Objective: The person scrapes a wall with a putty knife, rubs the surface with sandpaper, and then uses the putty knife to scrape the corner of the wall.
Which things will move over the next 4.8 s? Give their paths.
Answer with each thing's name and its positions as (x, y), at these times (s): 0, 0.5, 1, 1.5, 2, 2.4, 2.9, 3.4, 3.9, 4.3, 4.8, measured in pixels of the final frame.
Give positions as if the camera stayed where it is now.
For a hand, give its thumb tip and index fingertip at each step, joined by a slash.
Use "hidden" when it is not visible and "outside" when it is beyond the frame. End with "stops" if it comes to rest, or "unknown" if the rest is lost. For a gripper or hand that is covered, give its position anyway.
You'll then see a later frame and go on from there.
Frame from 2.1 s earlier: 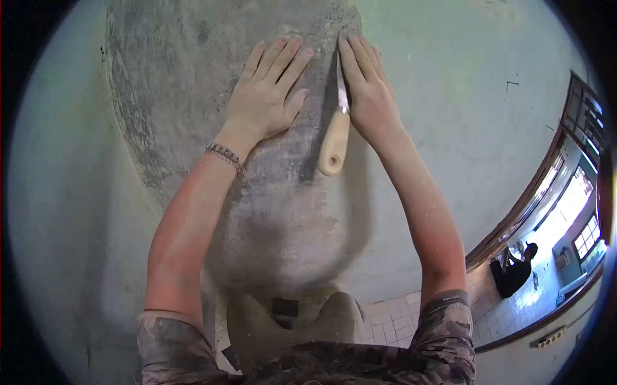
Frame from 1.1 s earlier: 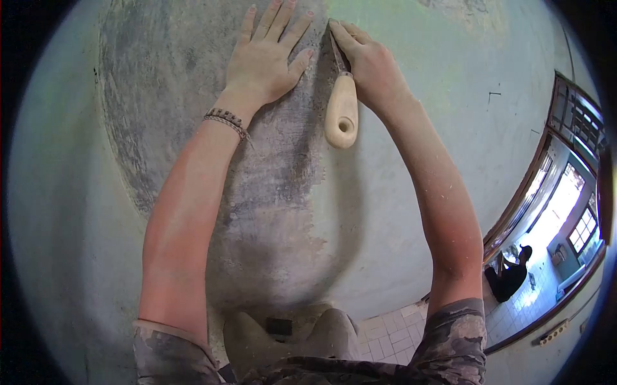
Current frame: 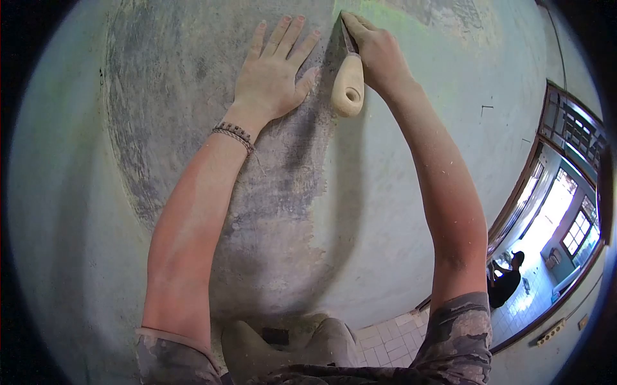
putty knife with cream handle: (353, 59) (360, 55) (356, 40) (360, 36) (362, 41) (356, 54) (353, 108) (351, 89) (351, 50) (349, 54) (353, 27)
right hand: (349, 43)/(346, 21) (350, 38)/(348, 7) (336, 18)/(339, 1) (351, 24)/(345, 5) (349, 29)/outside (347, 46)/(339, 19) (337, 77)/(335, 42) (335, 66)/(334, 31) (340, 43)/(331, 13) (338, 39)/(329, 11) (336, 22)/outside

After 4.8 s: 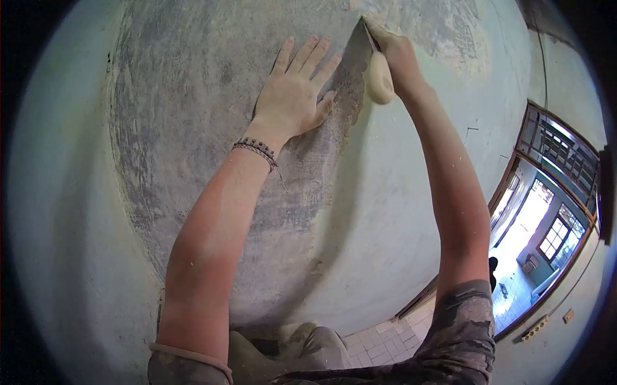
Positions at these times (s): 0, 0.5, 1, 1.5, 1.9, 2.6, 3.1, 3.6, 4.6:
putty knife with cream handle: (377, 56) (382, 58) (387, 63) (385, 88) (381, 48) (384, 60) (381, 65) (366, 66) (348, 65)
right hand: (364, 48)/(366, 20) (369, 51)/(365, 23) (375, 48)/(369, 24) (367, 70)/(368, 41) (368, 48)/(366, 24) (369, 36)/(361, 28) (367, 29)/(360, 23) (351, 44)/(349, 22) (350, 52)/(352, 45)

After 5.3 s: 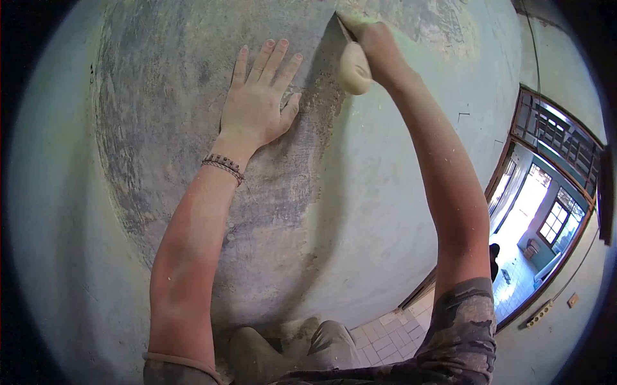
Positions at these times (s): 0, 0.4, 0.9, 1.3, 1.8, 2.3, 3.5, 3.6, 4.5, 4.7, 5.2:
putty knife with cream handle: (352, 47) (358, 45) (322, 206) (331, 202) (326, 202) (332, 201) (337, 195) (338, 187) (357, 149) (357, 154) (371, 161)
right hand: (341, 34)/(342, 25) (349, 42)/(344, 19) (321, 169)/(318, 140) (332, 166)/(335, 140) (329, 169)/(333, 142) (334, 168)/(341, 142) (336, 160)/(340, 131) (337, 156)/(342, 128) (353, 123)/(356, 96) (355, 123)/(353, 97) (359, 144)/(356, 117)

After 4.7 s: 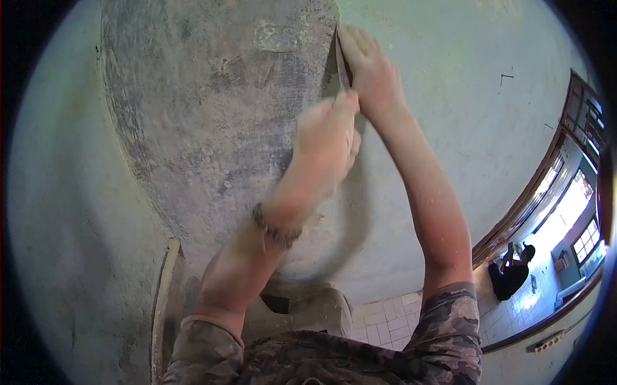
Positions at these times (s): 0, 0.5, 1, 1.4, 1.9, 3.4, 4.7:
putty knife with cream handle: (346, 91) (363, 100) (352, 77) (354, 39) (356, 52) (372, 1) outside
left hand: (352, 97)/(361, 114) (377, 109)/(384, 127) (356, 79)/(366, 100) (359, 42)/(369, 65) (367, 46)/(374, 69) (388, 3)/(392, 21) outside/(392, 2)
right hand: (348, 59)/(344, 30) (352, 82)/(347, 51) (349, 47)/(346, 21) (353, 26)/(351, 0) (349, 27)/outside outside outside

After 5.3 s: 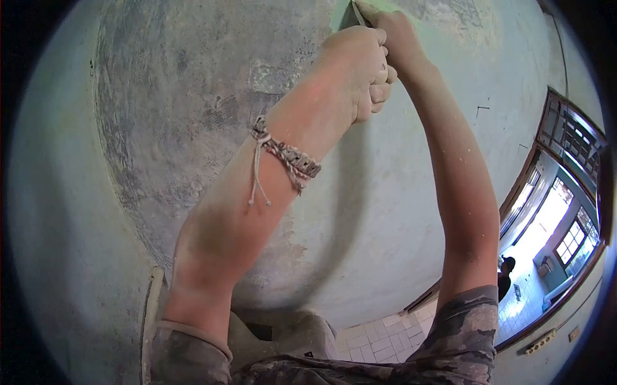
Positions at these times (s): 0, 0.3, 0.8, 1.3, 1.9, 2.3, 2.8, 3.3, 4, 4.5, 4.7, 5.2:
putty knife with cream handle: (365, 29) (366, 36) (339, 157) (336, 101) (343, 90) (341, 94) (346, 70) (345, 78) (347, 50) (351, 60) (354, 31) (352, 30)
left hand: (380, 33)/(384, 50) (381, 38)/(383, 56) (349, 163)/(352, 178) (344, 104)/(349, 124) (358, 95)/(360, 113) (356, 98)/(358, 117) (361, 72)/(364, 92) (361, 82)/(362, 100) (366, 55)/(368, 72) (370, 65)/(371, 82) (371, 36)/(372, 54) (366, 33)/(370, 53)
right hand: (362, 20)/(370, 22) (359, 21)/(365, 21) (339, 124)/(340, 92) (335, 81)/(337, 46) (338, 70)/(332, 30) (333, 79)/(327, 38) (341, 58)/(340, 35) (340, 58)/(335, 35) (342, 40)/(341, 25) (346, 46)/(346, 28) (350, 34)/(349, 22) (349, 26)/(347, 9)

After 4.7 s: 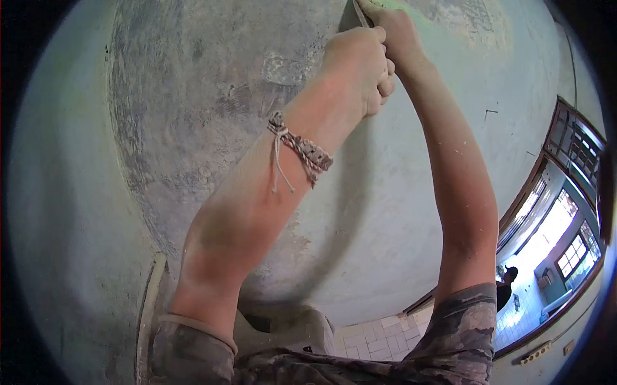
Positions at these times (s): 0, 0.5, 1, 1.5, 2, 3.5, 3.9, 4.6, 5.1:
putty knife with cream handle: (366, 28) (364, 27) (365, 34) (369, 18) (362, 55) (360, 22) (360, 5) (363, 18) (362, 23)
left hand: (382, 33)/(383, 50) (378, 30)/(381, 49) (379, 35)/(380, 55) (381, 21)/(385, 39) (379, 54)/(381, 71) (375, 21)/(380, 38) (371, 7)/(376, 24) (375, 23)/(379, 41) (372, 26)/(376, 45)
right hand: (363, 31)/(362, 19) (362, 24)/(360, 7) (366, 28)/(366, 14) (370, 26)/(375, 26) (359, 48)/(363, 38) (363, 23)/(351, 3) (364, 6)/(370, 10) (365, 22)/(370, 18) (364, 24)/(368, 12)

